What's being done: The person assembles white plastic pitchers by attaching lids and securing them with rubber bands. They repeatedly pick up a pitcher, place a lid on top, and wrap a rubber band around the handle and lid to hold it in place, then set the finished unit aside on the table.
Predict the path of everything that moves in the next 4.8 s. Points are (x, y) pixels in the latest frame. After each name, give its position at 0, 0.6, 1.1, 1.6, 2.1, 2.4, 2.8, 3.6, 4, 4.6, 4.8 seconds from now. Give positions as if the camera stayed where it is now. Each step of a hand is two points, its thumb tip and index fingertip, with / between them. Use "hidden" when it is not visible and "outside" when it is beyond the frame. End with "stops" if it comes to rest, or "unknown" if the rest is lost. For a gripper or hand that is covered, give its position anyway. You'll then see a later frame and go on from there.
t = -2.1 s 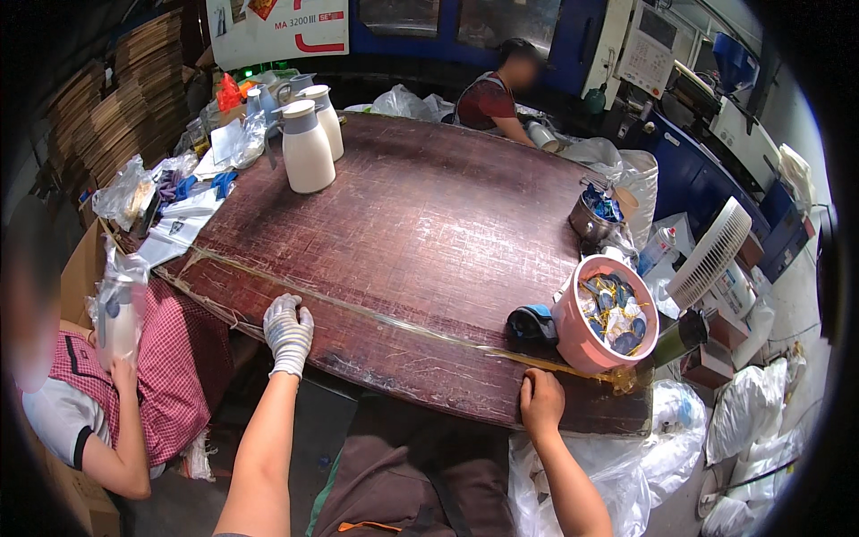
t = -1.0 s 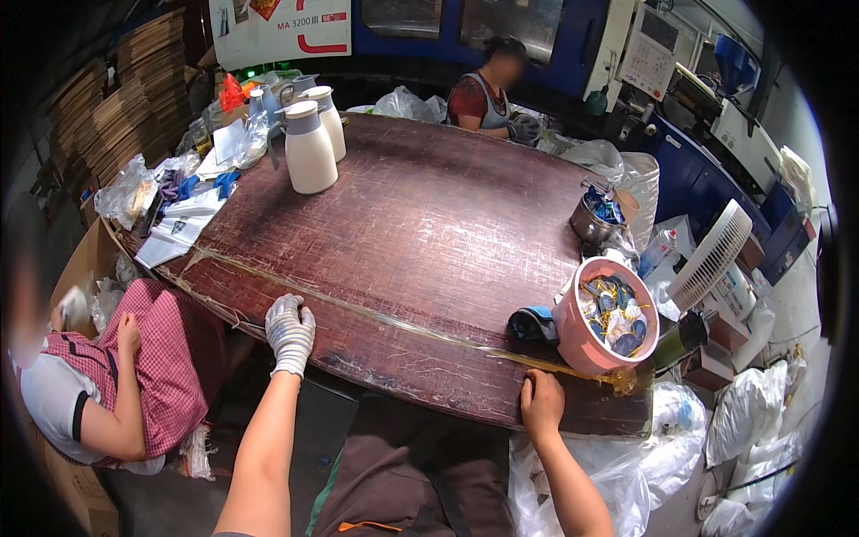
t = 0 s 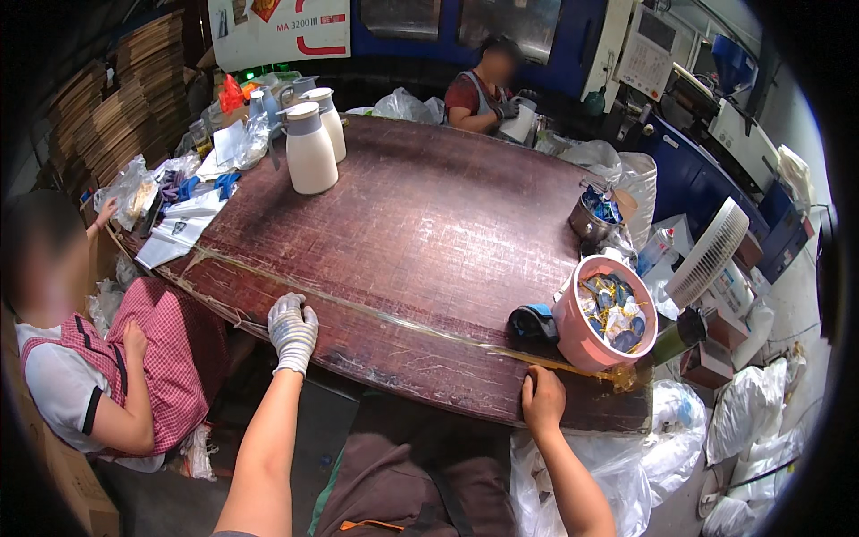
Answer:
white pitcher with grey handle: (518, 122) (518, 122) (518, 122) (423, 383) (455, 476) (472, 477) (460, 482) (442, 481) (443, 485) stops
white pitcher lid: hidden hidden hidden hidden hidden hidden (555, 495) (514, 476) (516, 490) (519, 487) (516, 499)
left hand: (306, 307)/(301, 298) (308, 307)/(302, 298) (312, 300)/(307, 288) (394, 340)/(389, 287) (440, 466)/(446, 448) (461, 473)/(464, 456) (446, 479)/(453, 462) (459, 507)/(465, 483) (474, 518)/(470, 491) stops
right hand: (528, 379)/(532, 370) (525, 369)/(530, 353) (445, 282)/(463, 247) (478, 343)/(441, 336) (542, 492)/(552, 480) (535, 472)/(543, 459) (546, 503)/(570, 482) (511, 502)/(523, 457) (494, 513)/(515, 461) (499, 502)/(519, 466) (495, 513)/(519, 471)

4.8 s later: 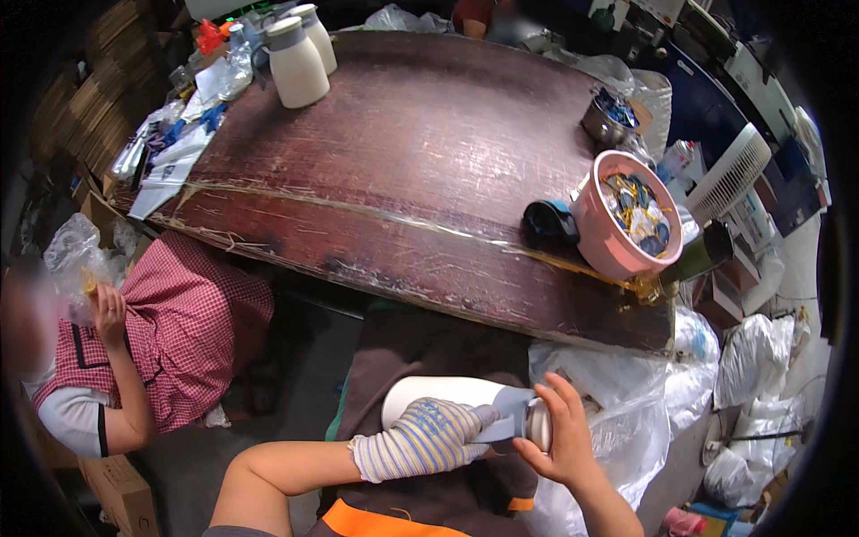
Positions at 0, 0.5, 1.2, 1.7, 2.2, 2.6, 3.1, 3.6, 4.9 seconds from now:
white pitcher with grey handle: (460, 411) (434, 423) (465, 407) (415, 421) (483, 417) (493, 393) (488, 376) (470, 373) (462, 377)
white pitcher lid: (540, 424) (506, 441) (528, 367) (498, 415) (507, 387) (480, 322) (471, 301) stops
round blue and white tag with yellow band: hidden hidden hidden hidden hidden (660, 232) (644, 230) (570, 315) (417, 333)
left hand: (494, 448)/(489, 416) (482, 379)/(494, 355) (483, 438)/(482, 410) (433, 376)/(444, 363) (474, 461)/(483, 455) (465, 416)/(472, 411) (463, 381)/(470, 377) (435, 348)/(446, 358) (411, 330)/(406, 326)
right hand: (517, 440)/(543, 390) (483, 465)/(482, 426) (516, 372)/(520, 346) (455, 502)/(444, 453) (485, 406)/(487, 356) (654, 239)/(655, 235) (648, 229)/(646, 219) (575, 328)/(573, 306) (488, 375)/(472, 365)

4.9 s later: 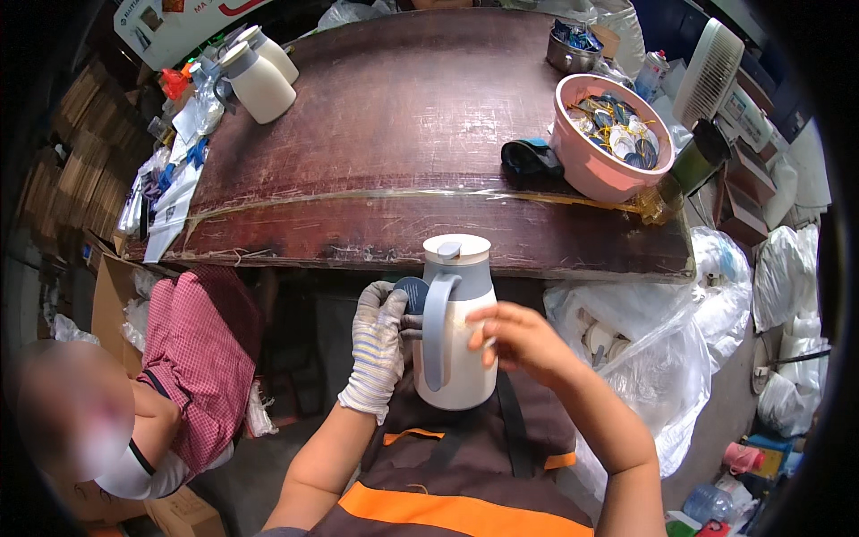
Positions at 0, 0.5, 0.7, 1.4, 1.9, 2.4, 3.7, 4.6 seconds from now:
white pitcher with grey handle: (455, 329) (455, 341) (455, 338) (448, 347) (470, 353) (454, 368) (207, 149) (207, 149)
white pitcher lid: (456, 248) (455, 245) (457, 245) (472, 270) (497, 282) (482, 306) hidden (171, 124)
round blue and white tag with yellow band: (411, 295) (415, 284) (437, 300) (510, 324) (492, 359) (503, 374) hidden hidden
left hand: (405, 294)/(401, 291) (395, 299)/(392, 283) (407, 310)/(404, 286) (421, 325)/(425, 321) (447, 321)/(442, 292) (436, 347)/(421, 318) (311, 200)/(305, 195) (305, 205)/(298, 193)
right hand: (490, 324)/(473, 317) (443, 307)/(429, 260) (433, 323)/(424, 293) (504, 339)/(515, 335) (489, 375)/(498, 371) (506, 388)/(508, 382) (477, 359)/(473, 362) (491, 366)/(491, 388)

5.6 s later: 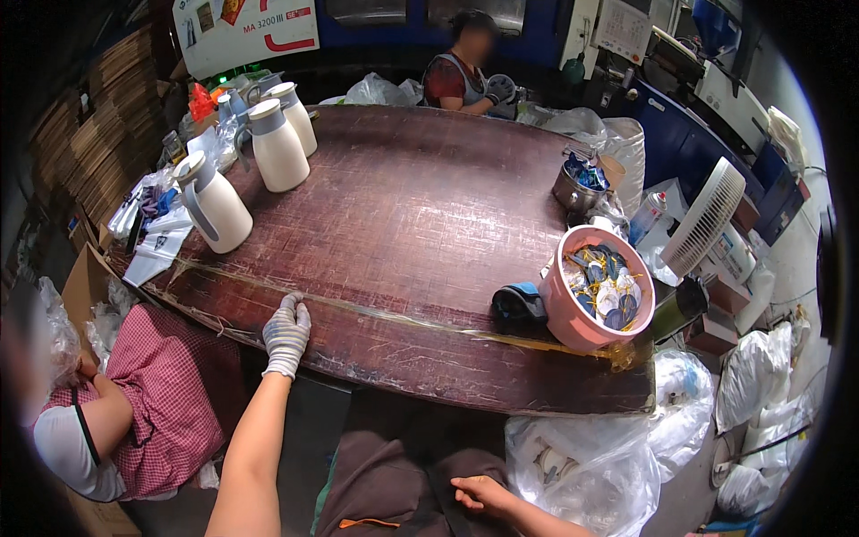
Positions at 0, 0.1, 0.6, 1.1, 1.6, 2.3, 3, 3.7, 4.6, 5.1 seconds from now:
white pitcher with grey handle: (499, 91) (499, 91) (499, 91) (499, 91) (499, 91) (499, 91) (451, 200) (448, 475) (491, 490) (419, 502)
white pitcher lid: hidden hidden hidden hidden hidden hidden hidden hidden (506, 476) (427, 534)
left hand: (302, 306)/(298, 296) (304, 306)/(301, 299) (305, 305)/(303, 301) (310, 313)/(306, 308) (311, 318)/(307, 314) (313, 318)/(310, 314) (316, 319)/(313, 317) (396, 437)/(400, 426) (453, 493)/(458, 469) (460, 473)/(462, 468)
right hand: (454, 480)/(456, 497) (455, 480)/(459, 498) (451, 489)/(451, 496) (451, 476)/(445, 490) (448, 480)/(443, 494) (437, 406)/(427, 416) (453, 228)/(465, 202) (529, 474)/(532, 466) (480, 490)/(501, 451) outside

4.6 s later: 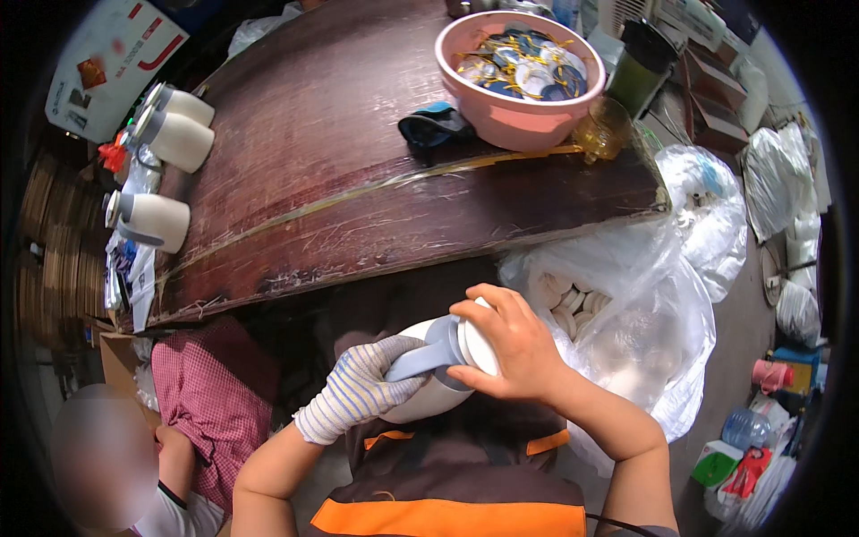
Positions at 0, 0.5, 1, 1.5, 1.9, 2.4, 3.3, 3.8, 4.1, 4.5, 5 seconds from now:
white pitcher with grey handle: (429, 372) (388, 400) (394, 379) (402, 381) (369, 412) (389, 374) (383, 368) (370, 343) (372, 344) (377, 348) (391, 351)
white pitcher lid: (479, 340) (372, 451) (451, 313) (452, 306) (341, 464) (458, 304) (442, 309) (362, 268) (364, 269) (368, 268) (388, 267)
round blue and white tag with yellow band: hidden hidden hidden hidden hidden hidden hidden hidden (519, 81) (539, 20) (407, 332)
left hand: (425, 379)/(426, 347) (445, 348)/(449, 341) (404, 356)/(406, 326) (413, 372)/(411, 337) (442, 342)/(450, 326) (446, 401)/(439, 363) (464, 380)/(462, 383) (400, 344)/(415, 350) (396, 345)/(410, 350) (396, 340)/(415, 345) (375, 334)/(379, 318)
right hand: (455, 368)/(457, 308) (422, 488)/(384, 472) (427, 334)/(434, 284) (428, 328)/(446, 273) (394, 479)/(344, 461) (439, 320)/(453, 271) (419, 311)/(414, 290) (524, 101)/(523, 83) (509, 90)/(508, 81) (556, 20)/(558, 16) (411, 320)/(416, 311)

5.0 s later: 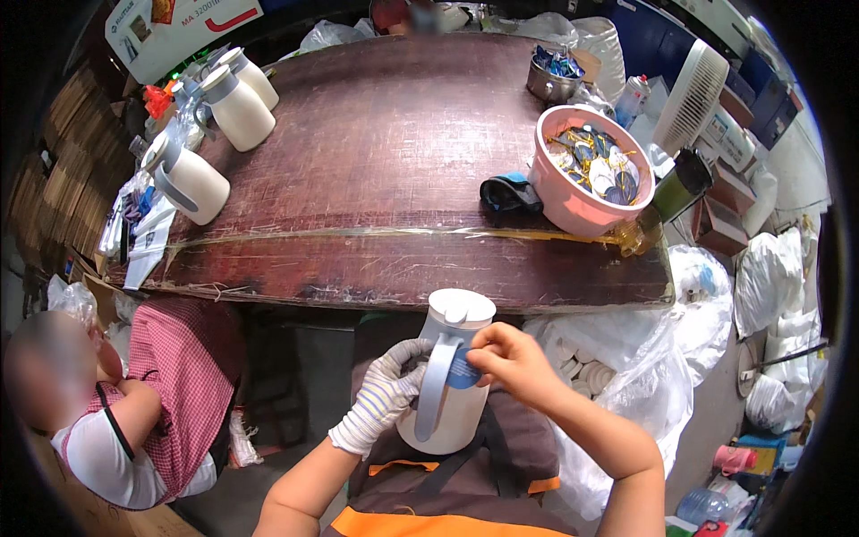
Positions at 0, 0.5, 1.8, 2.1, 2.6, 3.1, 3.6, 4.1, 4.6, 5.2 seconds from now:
white pitcher with grey handle: (447, 381) (438, 373) (424, 387) (427, 397) (350, 352) (238, 196) (187, 177) stops
white pitcher lid: (462, 307) (452, 303) (451, 323) (452, 342) (244, 336) (160, 170) (146, 129) stops
round blue and white tag with yellow band: (462, 368) (410, 359) (462, 396) (476, 409) (270, 333) (214, 211) hidden hidden hidden hidden
left hand: (434, 364)/(437, 350) (394, 343)/(397, 342) (399, 367)/(393, 332) (413, 377)/(404, 345) (294, 330)/(275, 296) (220, 221)/(203, 219) (290, 214)/(283, 197) (258, 223)/(249, 214) (289, 220)/(277, 212) (359, 222)/(342, 206)
right hand: (470, 357)/(472, 350) (495, 391)/(484, 391) (468, 414)/(473, 404) (485, 424)/(480, 417) (496, 417)/(491, 402) (503, 407)/(500, 399) (489, 398)/(490, 393) (483, 389)/(486, 386) (478, 389)/(481, 386) (477, 390)/(480, 387)

